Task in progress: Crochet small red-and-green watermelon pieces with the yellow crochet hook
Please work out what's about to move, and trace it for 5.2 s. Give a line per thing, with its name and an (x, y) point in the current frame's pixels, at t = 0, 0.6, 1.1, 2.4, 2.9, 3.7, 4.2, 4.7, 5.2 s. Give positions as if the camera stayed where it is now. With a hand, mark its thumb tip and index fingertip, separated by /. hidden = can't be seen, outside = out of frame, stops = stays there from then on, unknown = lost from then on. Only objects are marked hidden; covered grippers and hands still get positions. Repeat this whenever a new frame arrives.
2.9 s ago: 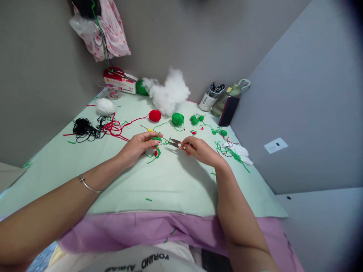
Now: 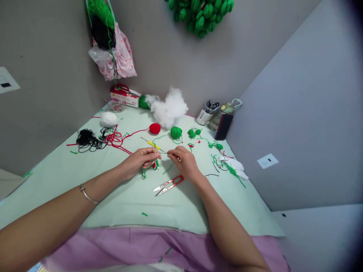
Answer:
crocheted watermelon piece: (154, 157) (153, 154) (158, 158) (138, 153) (141, 156) stops
crocheted watermelon piece: (191, 145) (191, 145) (191, 145) (191, 145) (191, 146) (160, 157) (157, 163) stops
thin metal yarn needle: (163, 153) (159, 150) (163, 157) (198, 144) (186, 148) (166, 154) (170, 152) hidden hidden
left hand: (161, 154)/(159, 160) (159, 150)/(157, 155) (165, 159)/(163, 160) (146, 133)/(153, 142) (147, 135)/(150, 140) (164, 161)/(163, 159) (170, 167)/(171, 162) (171, 173)/(166, 177) (169, 173)/(163, 175)
right hand: (170, 155)/(167, 156) (179, 147)/(178, 151) (165, 158)/(163, 161) (200, 137)/(196, 141) (197, 143)/(197, 141) (167, 154)/(167, 156) (174, 148)/(173, 148) (199, 136)/(198, 138) (211, 133)/(211, 136)

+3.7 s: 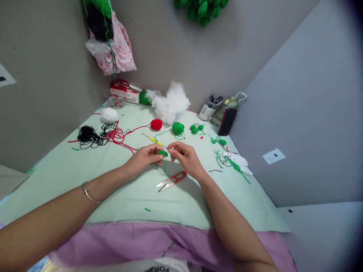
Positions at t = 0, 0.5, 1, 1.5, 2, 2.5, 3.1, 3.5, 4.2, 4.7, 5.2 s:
crocheted watermelon piece: (162, 153) (159, 159) (159, 163) (158, 162) (159, 152) (163, 155) (162, 153) (162, 154) (165, 159) (163, 157) (160, 155)
thin metal yarn needle: (168, 150) (172, 147) hidden hidden hidden hidden (172, 153) (170, 153) (169, 157) hidden hidden
left hand: (167, 157)/(165, 155) (172, 163)/(174, 158) (173, 168)/(169, 173) (172, 169)/(166, 171) (166, 153)/(168, 148) (166, 153)/(160, 153) (167, 157)/(165, 152) (166, 157)/(165, 154) (167, 158)/(168, 158) (167, 153)/(165, 155) (166, 156)/(161, 154)
right hand: (169, 150)/(169, 152) (176, 143)/(176, 144) (203, 130)/(202, 133) (215, 127)/(215, 130) (186, 142)/(182, 136) (164, 157)/(165, 157) (176, 149)/(172, 145) (176, 151)/(171, 154) (174, 154)/(169, 157) (168, 156)/(161, 155) (171, 158)/(159, 160)

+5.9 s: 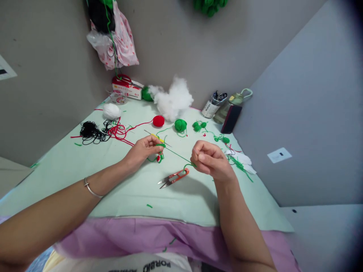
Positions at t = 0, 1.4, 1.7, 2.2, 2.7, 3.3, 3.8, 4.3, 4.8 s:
crocheted watermelon piece: (161, 145) (163, 151) (164, 150) (164, 150) (165, 150) (166, 153) (164, 150) (161, 153) (165, 153)
thin metal yarn needle: hidden hidden (175, 140) (175, 143) (174, 148) (172, 151) (177, 147) (182, 143) (188, 139)
left hand: (166, 149)/(160, 145) (169, 155)/(163, 150) (168, 153)/(163, 148) (169, 152)/(168, 151) (168, 152)/(168, 151) (169, 156)/(169, 154) (169, 152)/(168, 152) (165, 157)/(161, 155) (169, 155)/(166, 152)
right hand: (197, 155)/(197, 159) (171, 153)/(165, 153) (169, 153)/(169, 151) (180, 147)/(173, 140) (179, 146)/(175, 147) (175, 149)/(173, 151) (171, 153)/(164, 151) (175, 147)/(173, 151) (193, 138)/(191, 140)

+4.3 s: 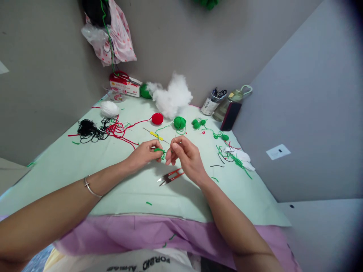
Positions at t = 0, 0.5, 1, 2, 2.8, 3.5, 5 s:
crocheted watermelon piece: (159, 150) (164, 151) (165, 151) (163, 152) stops
thin metal yarn needle: (181, 141) (187, 136) (173, 150) hidden (192, 135) (173, 154) hidden
left hand: (164, 154)/(160, 153) (168, 153)/(165, 150) (169, 153)/(168, 151) (170, 154)/(166, 153) (169, 156)/(167, 154) (169, 157)/(169, 156) (169, 157)/(165, 155)
right hand: (174, 144)/(172, 149) (192, 136)/(189, 138) (179, 147)/(174, 149) (169, 152)/(163, 152) (196, 134)/(195, 136) (178, 150)/(174, 153) (197, 135)/(194, 139)

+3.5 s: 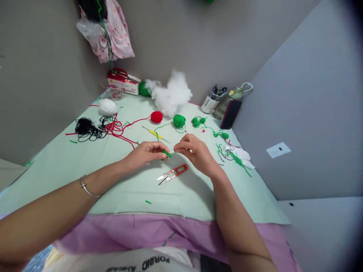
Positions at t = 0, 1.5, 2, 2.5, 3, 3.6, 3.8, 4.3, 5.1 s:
right hand: (178, 149)/(174, 151) (197, 133)/(194, 138) (178, 148)/(173, 150) (179, 146)/(174, 150) (179, 147)/(174, 150) (179, 147)/(174, 151) (178, 148)/(173, 151) (175, 149)/(170, 152) (176, 147)/(173, 150)

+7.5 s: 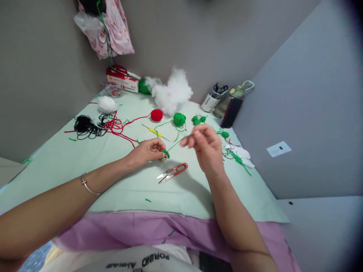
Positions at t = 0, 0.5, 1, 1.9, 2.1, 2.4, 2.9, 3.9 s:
right hand: (198, 131)/(196, 134) (179, 145)/(175, 147) (179, 145)/(175, 148) (168, 152)/(163, 153) (174, 145)/(172, 147) (211, 124)/(206, 128) (179, 143)/(175, 147) (178, 145)/(173, 149)

